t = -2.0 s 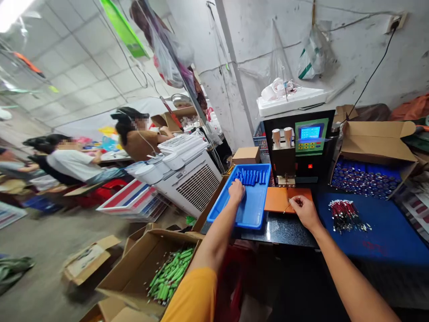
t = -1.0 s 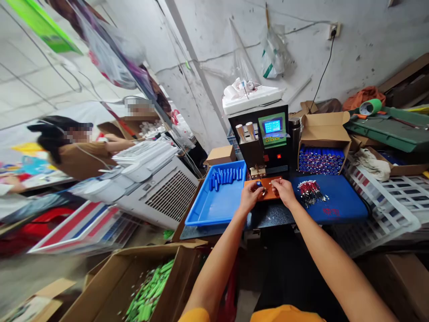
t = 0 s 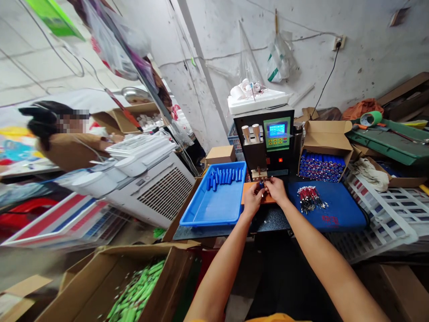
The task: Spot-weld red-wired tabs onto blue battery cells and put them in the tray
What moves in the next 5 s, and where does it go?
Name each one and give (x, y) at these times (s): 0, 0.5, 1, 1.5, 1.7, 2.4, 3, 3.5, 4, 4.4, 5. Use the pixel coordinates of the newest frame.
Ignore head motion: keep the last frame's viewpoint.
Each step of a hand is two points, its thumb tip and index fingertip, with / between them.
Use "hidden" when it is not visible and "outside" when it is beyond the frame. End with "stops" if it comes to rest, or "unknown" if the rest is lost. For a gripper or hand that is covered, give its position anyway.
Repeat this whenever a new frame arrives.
red-wired tab: (264, 182) (264, 181) (264, 182) (263, 182) (263, 183) (264, 193) (262, 191) (266, 189) (268, 188) (268, 187) (264, 183)
left hand: (265, 189)/(265, 186) (265, 189)/(265, 186) (264, 189)/(265, 185) (264, 189)/(264, 185) (264, 190)/(265, 186) (260, 195)/(261, 194) (261, 194)/(262, 196) (264, 199)/(267, 190) (264, 191)/(265, 190) (265, 189)/(265, 189) (264, 189)/(264, 186)
right hand: (263, 181)/(263, 184) (263, 180)/(262, 183) (262, 180)/(262, 184) (263, 182)/(264, 185) (265, 185)/(266, 188) (267, 185)/(269, 191) (264, 189)/(266, 192) (269, 185)/(271, 191) (270, 182)/(272, 187) (270, 182)/(273, 187) (265, 180)/(267, 185)

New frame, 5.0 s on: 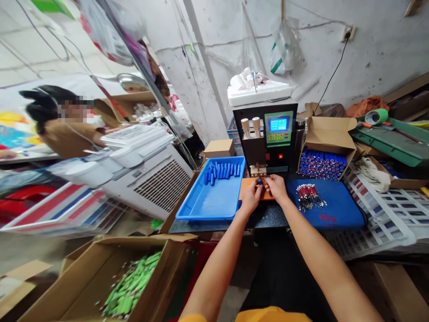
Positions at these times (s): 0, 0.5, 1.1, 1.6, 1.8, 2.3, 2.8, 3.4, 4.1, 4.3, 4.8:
blue battery cell: (259, 182) (259, 181) (258, 181) (259, 182) (260, 181) (274, 186) (314, 155) hidden hidden hidden hidden
red-wired tab: (263, 180) (261, 179) (261, 179) (261, 180) (262, 179) (272, 188) hidden hidden hidden hidden hidden
left hand: (262, 186)/(262, 182) (262, 186)/(262, 181) (261, 186)/(262, 181) (261, 186)/(262, 183) (263, 186)/(263, 183) (278, 184)/(274, 188) (277, 194)/(279, 191) stops
right hand: (263, 177)/(266, 182) (261, 177)/(263, 181) (261, 177)/(262, 181) (261, 177)/(262, 180) (264, 180)/(264, 184) (278, 192)/(275, 187) (313, 155)/(314, 152) (309, 154)/(307, 152) (301, 190)/(300, 192) (297, 194)/(298, 195) (314, 181)/(316, 184)

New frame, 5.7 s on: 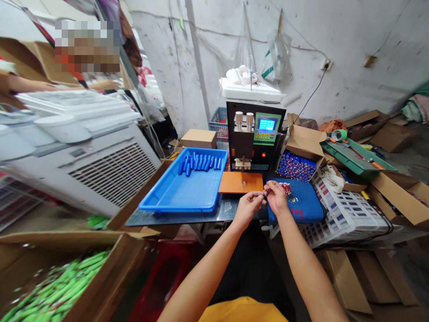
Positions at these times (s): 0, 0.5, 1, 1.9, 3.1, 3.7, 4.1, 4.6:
blue battery cell: (188, 169) (188, 169) (188, 169) (187, 169) (242, 178) stops
red-wired tab: (265, 193) (260, 195) (253, 195) (247, 179) (251, 176) (246, 173) stops
left hand: (264, 196)/(264, 195) (261, 200)/(261, 199) (253, 194)/(252, 198) (188, 174)/(183, 171) (245, 181)/(246, 179) stops
right hand: (269, 183)/(269, 185) (264, 184)/(264, 187) (254, 190)/(255, 191) (247, 177)/(248, 181) (251, 173)/(252, 177) (247, 172)/(245, 174) stops

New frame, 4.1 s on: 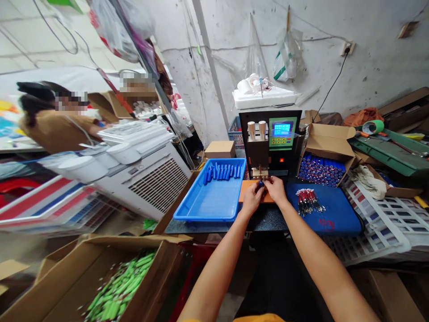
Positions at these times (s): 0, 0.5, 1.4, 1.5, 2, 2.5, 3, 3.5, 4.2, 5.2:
red-wired tab: (264, 181) (263, 180) (265, 184) (265, 185) (264, 193) (264, 193) (263, 193) (266, 190) (267, 187) (264, 180)
left hand: (263, 188)/(265, 184) (263, 188)/(264, 185) (263, 188)/(264, 185) (264, 189)/(264, 183) (265, 197)/(265, 200) (263, 195)/(262, 198) (263, 196)/(263, 198) (264, 190)/(264, 187) (266, 190)/(265, 187) (262, 187)/(266, 185)
right hand: (264, 180)/(263, 181) (263, 180)/(263, 181) (265, 186)/(266, 189) (265, 186)/(268, 191) (268, 185)/(271, 191) (264, 193)/(266, 196) (264, 193)/(267, 196) (268, 192)/(271, 195) (269, 187)/(273, 192) (265, 179)/(265, 183)

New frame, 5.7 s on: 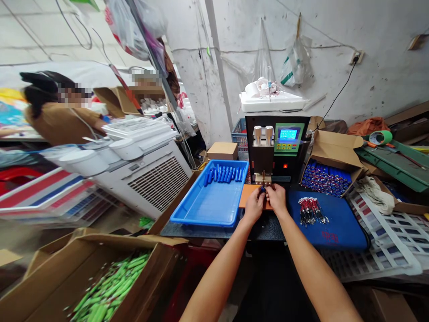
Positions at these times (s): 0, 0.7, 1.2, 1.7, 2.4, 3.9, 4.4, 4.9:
blue battery cell: (262, 190) (262, 189) (262, 189) (286, 194) hidden hidden hidden hidden
red-wired tab: (265, 187) (264, 187) (265, 188) (285, 197) hidden hidden hidden hidden
right hand: (266, 186)/(266, 189) (265, 185)/(266, 189) (268, 191)/(268, 193) (289, 200)/(288, 192) (317, 167)/(320, 164) (313, 199)/(313, 203) (320, 192)/(322, 198) (327, 186)/(327, 192)

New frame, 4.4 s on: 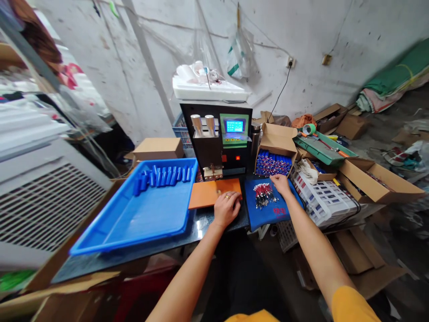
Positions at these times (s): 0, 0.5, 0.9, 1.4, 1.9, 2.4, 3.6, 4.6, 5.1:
blue battery cell: (137, 187) (137, 187) (137, 187) (137, 187) (137, 187) hidden (211, 186) stops
red-wired tab: (270, 179) (272, 180) (239, 193) (219, 198) (216, 189) (217, 191) (221, 184) (217, 180) (217, 180)
left hand: (237, 200)/(241, 195) (242, 199)/(243, 195) (238, 198)/(239, 198) (219, 200)/(220, 205) (167, 186)/(167, 185) (137, 193)/(135, 189) (218, 188)/(216, 185) stops
right hand: (269, 176)/(271, 182) (270, 169)/(272, 174) (238, 183)/(240, 187) (219, 195)/(222, 198) (214, 189)/(217, 191) (215, 189)/(217, 192) (222, 184)/(224, 189) (218, 179)/(217, 182) (216, 179)/(216, 182)

